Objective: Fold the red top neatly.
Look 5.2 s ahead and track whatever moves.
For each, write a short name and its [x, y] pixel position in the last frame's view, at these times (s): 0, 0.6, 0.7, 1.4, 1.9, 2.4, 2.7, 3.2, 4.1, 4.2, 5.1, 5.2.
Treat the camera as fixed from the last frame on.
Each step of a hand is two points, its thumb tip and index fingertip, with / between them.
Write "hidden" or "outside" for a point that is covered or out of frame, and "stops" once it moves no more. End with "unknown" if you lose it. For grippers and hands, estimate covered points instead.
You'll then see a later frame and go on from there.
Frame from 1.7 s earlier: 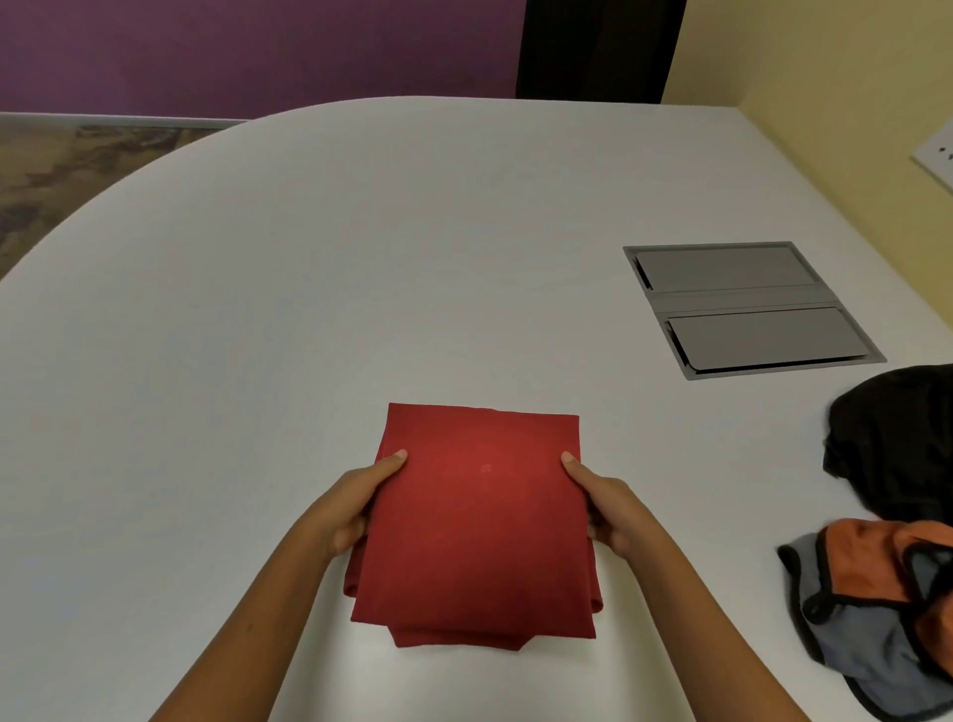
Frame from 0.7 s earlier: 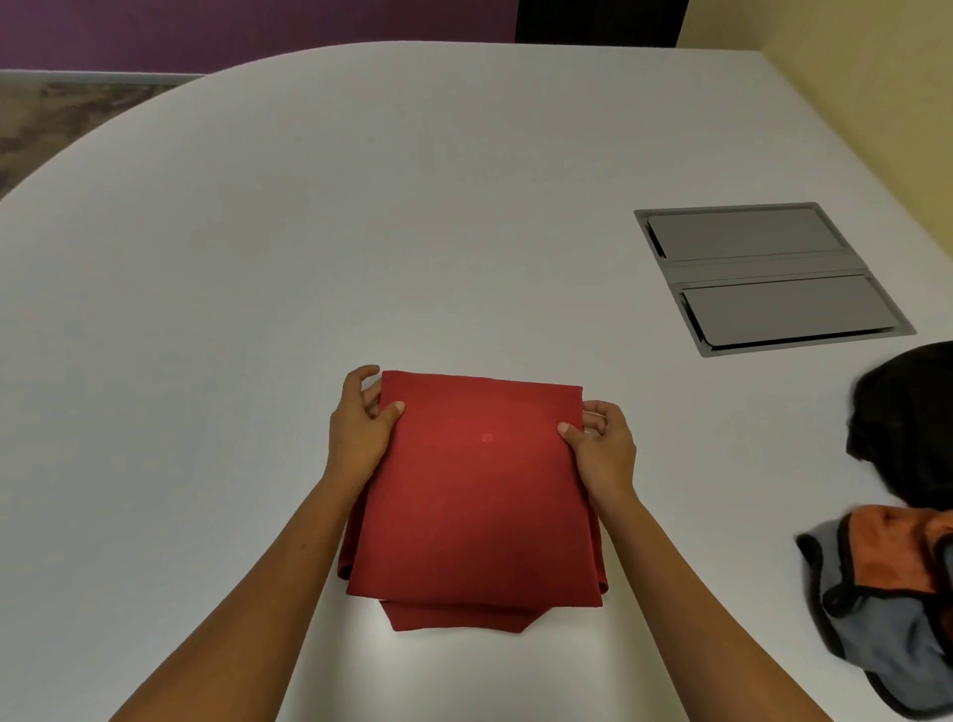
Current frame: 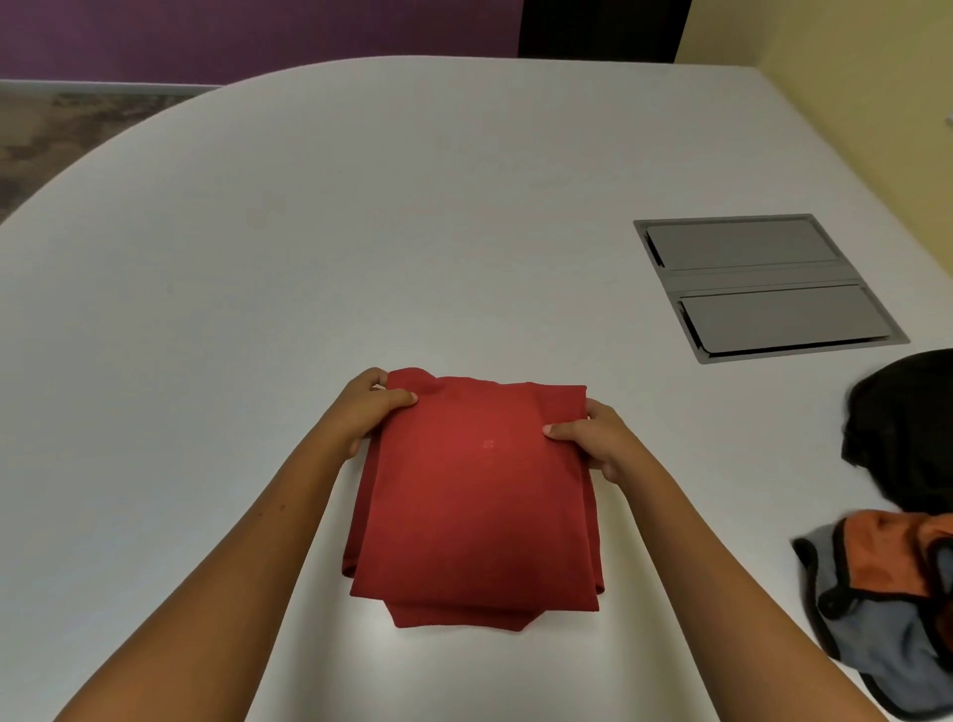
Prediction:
red polo shirt: [476, 494] [483, 365] [478, 399] [469, 606] [468, 608] [464, 609] [464, 609] [464, 609] [464, 609] [464, 609] [466, 600] [466, 599]
left hand: [415, 397]/[398, 393] [348, 350]/[352, 325] [338, 442]/[353, 423] [314, 703]/[322, 700] [365, 710]/[329, 660] [459, 688]/[435, 618] [461, 690]/[437, 622] [440, 567]/[458, 531] [434, 591]/[434, 561] [443, 622]/[444, 580] [459, 551]/[444, 555] [466, 551]/[446, 549]
right hand: [544, 431]/[549, 408] [602, 394]/[602, 373] [599, 472]/[584, 450] [612, 681]/[615, 687] [570, 709]/[593, 681] [478, 688]/[516, 619] [474, 693]/[514, 619] [539, 601]/[528, 558] [457, 614]/[444, 570] [452, 625]/[441, 580] [564, 507]/[575, 495] [564, 500]/[569, 498]

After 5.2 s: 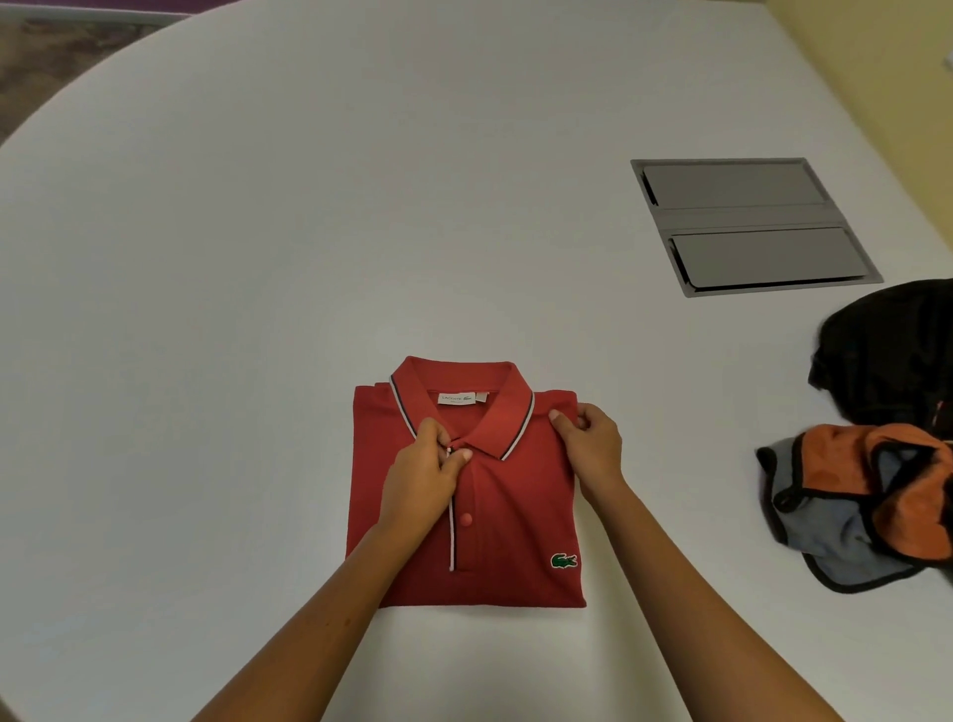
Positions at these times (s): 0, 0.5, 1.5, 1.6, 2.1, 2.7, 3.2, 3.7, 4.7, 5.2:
red polo shirt: [466, 491] [466, 491] [465, 489] [464, 490] [471, 495] [474, 508] [470, 512] [391, 486] [322, 479] [322, 479]
left hand: [467, 448]/[450, 446] [379, 389]/[366, 394] [359, 393]/[354, 390] [348, 415]/[352, 423] [385, 480]/[363, 476] [361, 539]/[350, 540] [392, 509]/[369, 472] [296, 498]/[299, 456] [366, 501]/[378, 472] [556, 528]/[538, 485]
right hand: [556, 410]/[560, 410] [562, 394]/[557, 406] [574, 414]/[579, 431] [571, 434]/[577, 461] [547, 514]/[565, 509] [549, 595]/[573, 553] [542, 525]/[562, 452] [452, 496]/[469, 429] [537, 540]/[549, 498] [824, 552]/[834, 495]

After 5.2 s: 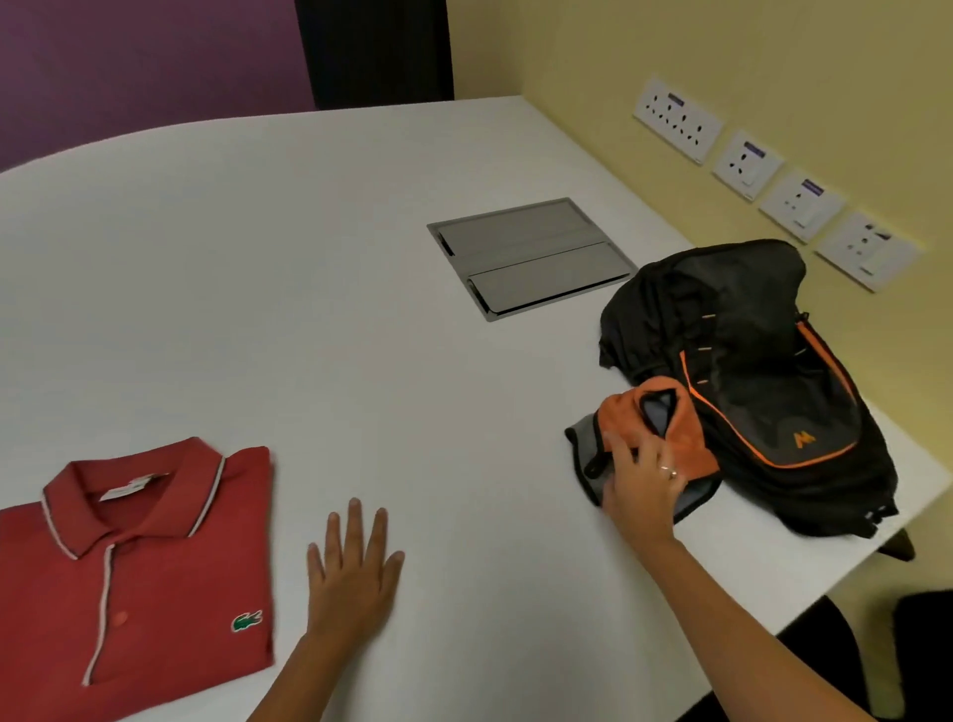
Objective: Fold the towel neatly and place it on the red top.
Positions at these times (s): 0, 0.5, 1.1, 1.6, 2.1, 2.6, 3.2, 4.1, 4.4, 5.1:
orange and gray towel: [643, 447] [630, 457] [461, 517] [376, 539] [318, 587] [358, 453] [449, 369] [455, 472] [429, 464] [430, 459]
left hand: [392, 556]/[376, 522] [399, 550]/[380, 510] [436, 547]/[375, 460] [263, 516]/[296, 488] [286, 462]/[308, 470] [131, 291]/[145, 278] [166, 246]/[150, 254] [259, 338]/[255, 339] [276, 346]/[281, 343] [385, 587]/[365, 529]
right hand: [622, 499]/[615, 448] [651, 439]/[658, 424] [493, 487]/[495, 481] [466, 475]/[443, 462] [329, 497]/[379, 395] [586, 334]/[554, 316] [646, 242]/[638, 229] [572, 313]/[579, 321] [526, 334]/[528, 337] [479, 564]/[475, 485]

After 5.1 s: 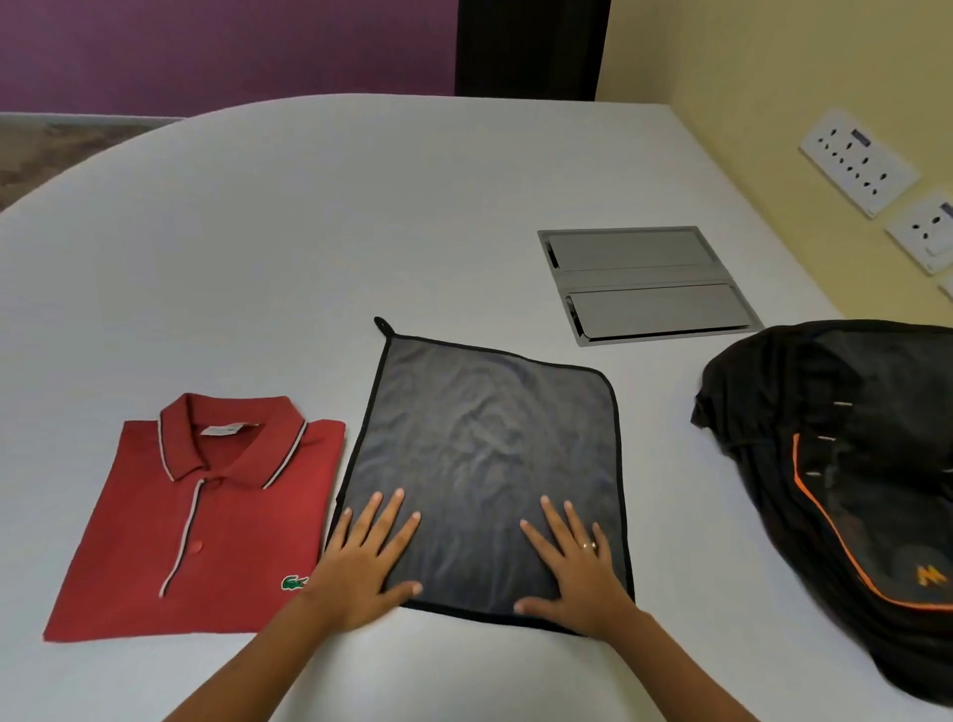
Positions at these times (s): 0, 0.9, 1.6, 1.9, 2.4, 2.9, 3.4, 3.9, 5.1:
orange and gray towel: [488, 479] [478, 507] [493, 550] [502, 506] [494, 487] [496, 490] [496, 490] [499, 509] [500, 509]
left hand: [417, 594]/[411, 527] [324, 674]/[365, 637] [363, 615]/[356, 607] [376, 446]/[375, 454] [372, 405]/[377, 421] [391, 415]/[372, 402] [414, 533]/[391, 497] [412, 588]/[383, 542] [407, 475]/[386, 446]
right hand: [514, 604]/[527, 519] [624, 669]/[608, 631] [647, 644]/[649, 637] [636, 477]/[631, 479] [626, 447]/[624, 460] [618, 452]/[630, 456] [620, 534]/[647, 549] [636, 553]/[658, 535] [594, 469]/[612, 450]

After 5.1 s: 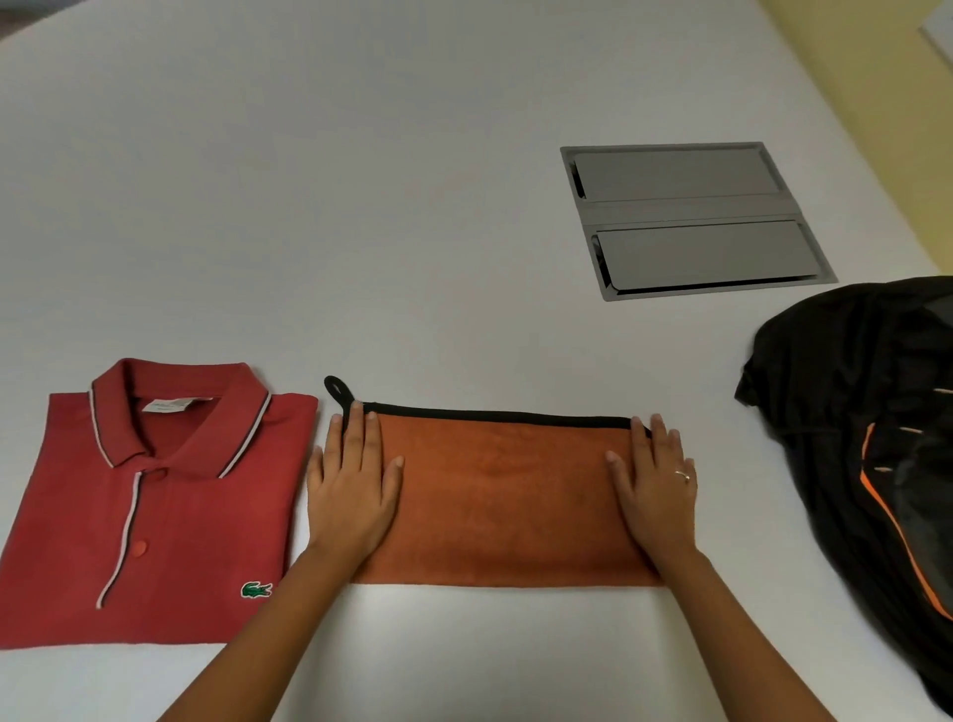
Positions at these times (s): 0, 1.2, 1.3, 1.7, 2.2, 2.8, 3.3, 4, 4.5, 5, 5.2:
orange and gray towel: [502, 497] [505, 496] [504, 494] [499, 499] [498, 502] [457, 499] [447, 495] stops
left hand: [392, 458]/[369, 421] [446, 472]/[436, 422] [495, 508]/[483, 456] [539, 545]/[504, 481] [540, 543]/[505, 479] [464, 441]/[501, 476] [479, 456]/[479, 463] [460, 449]/[454, 413] [479, 466]/[484, 433] [469, 539]/[459, 477] [418, 513]/[398, 464]
right hand: [615, 455]/[637, 428] [645, 446]/[667, 451] [637, 470]/[672, 469] [652, 528]/[667, 538] [667, 553]/[702, 549] [496, 563]/[491, 513] [553, 577]/[560, 537] [532, 591]/[534, 551] [500, 468]/[520, 431] [499, 472]/[521, 427] [496, 475]/[521, 436]

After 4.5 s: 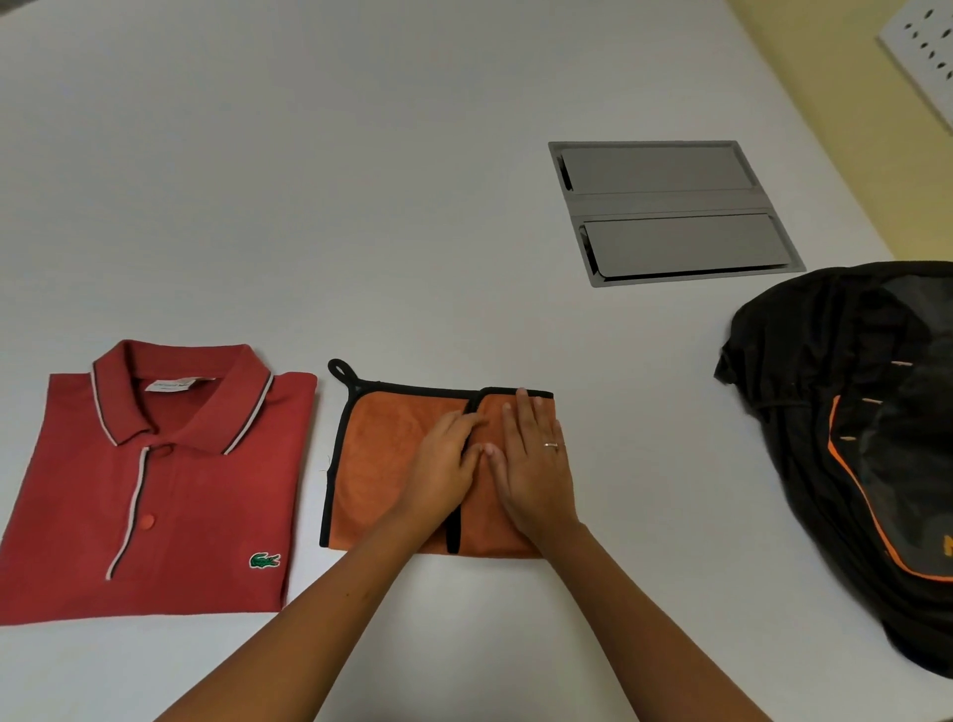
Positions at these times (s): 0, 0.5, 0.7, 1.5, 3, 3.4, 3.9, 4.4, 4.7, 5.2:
orange and gray towel: [444, 470] [444, 470] [444, 470] [463, 478] [509, 477] [510, 480] [522, 505] [559, 560] [581, 587] [528, 547]
left hand: [477, 440]/[482, 409] [469, 509]/[458, 452] [420, 486]/[398, 441] [425, 439]/[415, 430] [510, 477]/[488, 426] [492, 474]/[458, 438] [534, 493]/[492, 457] [557, 487]/[492, 424] [513, 590]/[514, 517] [448, 576]/[436, 501]
right hand: [497, 442]/[515, 409] [496, 446]/[516, 405] [493, 449]/[516, 413] [460, 489]/[478, 448] [511, 459]/[519, 415] [542, 473]/[557, 428] [543, 484]/[554, 447] [581, 548]/[569, 495] [648, 542]/[597, 495] [617, 473]/[580, 465]

